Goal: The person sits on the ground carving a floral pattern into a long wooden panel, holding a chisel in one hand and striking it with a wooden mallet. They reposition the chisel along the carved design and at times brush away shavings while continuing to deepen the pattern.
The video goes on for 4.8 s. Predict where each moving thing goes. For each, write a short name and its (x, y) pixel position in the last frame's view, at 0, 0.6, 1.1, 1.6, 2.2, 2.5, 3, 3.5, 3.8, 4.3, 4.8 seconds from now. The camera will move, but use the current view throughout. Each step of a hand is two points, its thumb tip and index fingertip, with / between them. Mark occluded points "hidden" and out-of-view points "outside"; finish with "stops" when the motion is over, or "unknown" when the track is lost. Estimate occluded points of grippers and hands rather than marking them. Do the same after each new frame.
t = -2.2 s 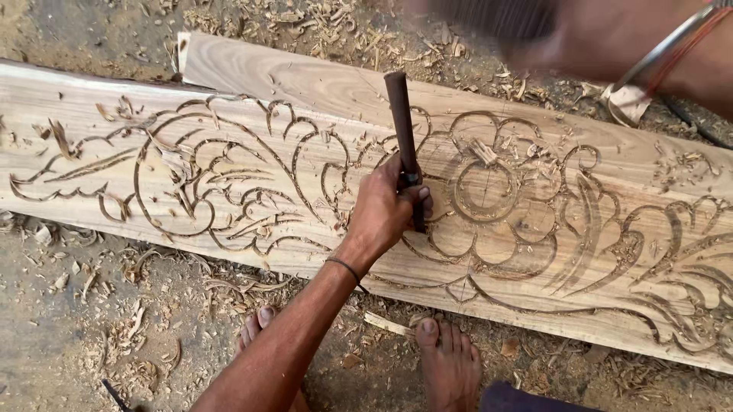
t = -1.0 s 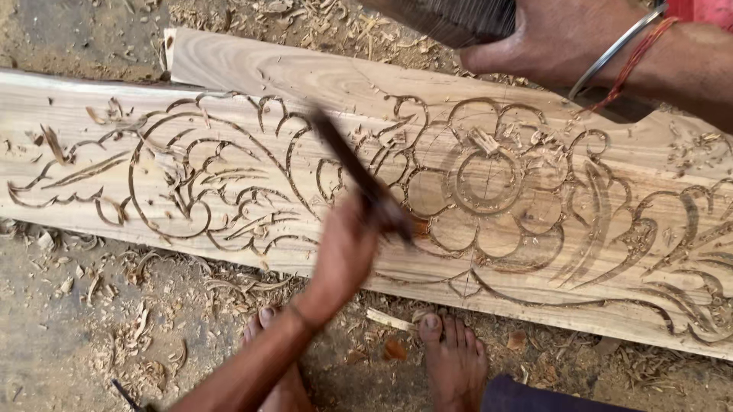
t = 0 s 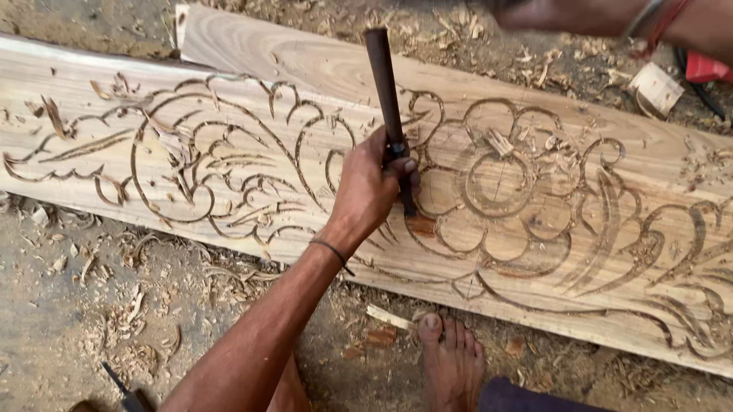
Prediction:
chisel with dark wooden handle: (393, 126) (388, 133) (383, 140) (376, 127) (405, 139) (415, 132) (418, 134) (441, 169) (390, 130) (389, 134) (378, 145)
dark wooden block mallet: hidden hidden outside outside hidden hidden hidden outside (517, 1) (469, 3) outside
left hand: (405, 158)/(406, 152) (399, 165)/(402, 153) (399, 173)/(399, 167) (395, 155)/(399, 149) (413, 174)/(424, 159) (417, 166)/(428, 158) (421, 169)/(427, 155) (442, 197)/(445, 196) (406, 159)/(408, 151) (401, 167)/(402, 157) (397, 173)/(396, 167)
right hand: (430, 336)/(439, 319) (431, 338)/(446, 320) (432, 337)/(444, 318) (429, 335)/(440, 315) (427, 329)/(441, 317) (428, 327)/(446, 317) (426, 320)/(448, 314) (422, 323)/(441, 317) (428, 337)/(433, 313) (426, 326)/(444, 316) (431, 330)/(443, 316)

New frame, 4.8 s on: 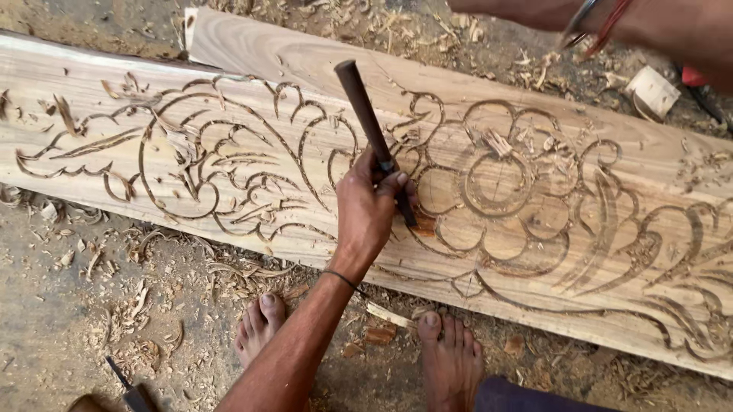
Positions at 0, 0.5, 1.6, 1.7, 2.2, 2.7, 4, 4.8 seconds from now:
chisel with dark wooden handle: (379, 145) (365, 155) (423, 141) (435, 142) (435, 137) (431, 144) (427, 153) (404, 141)
dark wooden block mallet: (420, 5) (374, 1) hidden hidden hidden (566, 1) outside outside
left hand: (398, 174)/(397, 168) (386, 175)/(385, 170) (427, 171)/(435, 172) (435, 173)/(442, 171) (434, 170)/(444, 164) (428, 174)/(440, 165) (434, 179)/(437, 167) (419, 161)/(421, 155)
right hand: (431, 332)/(443, 318) (429, 338)/(444, 314) (423, 334)/(439, 326) (423, 333)/(439, 324) (425, 323)/(445, 318) (427, 334)/(437, 310) (424, 317)/(445, 312) (433, 317)/(446, 314)

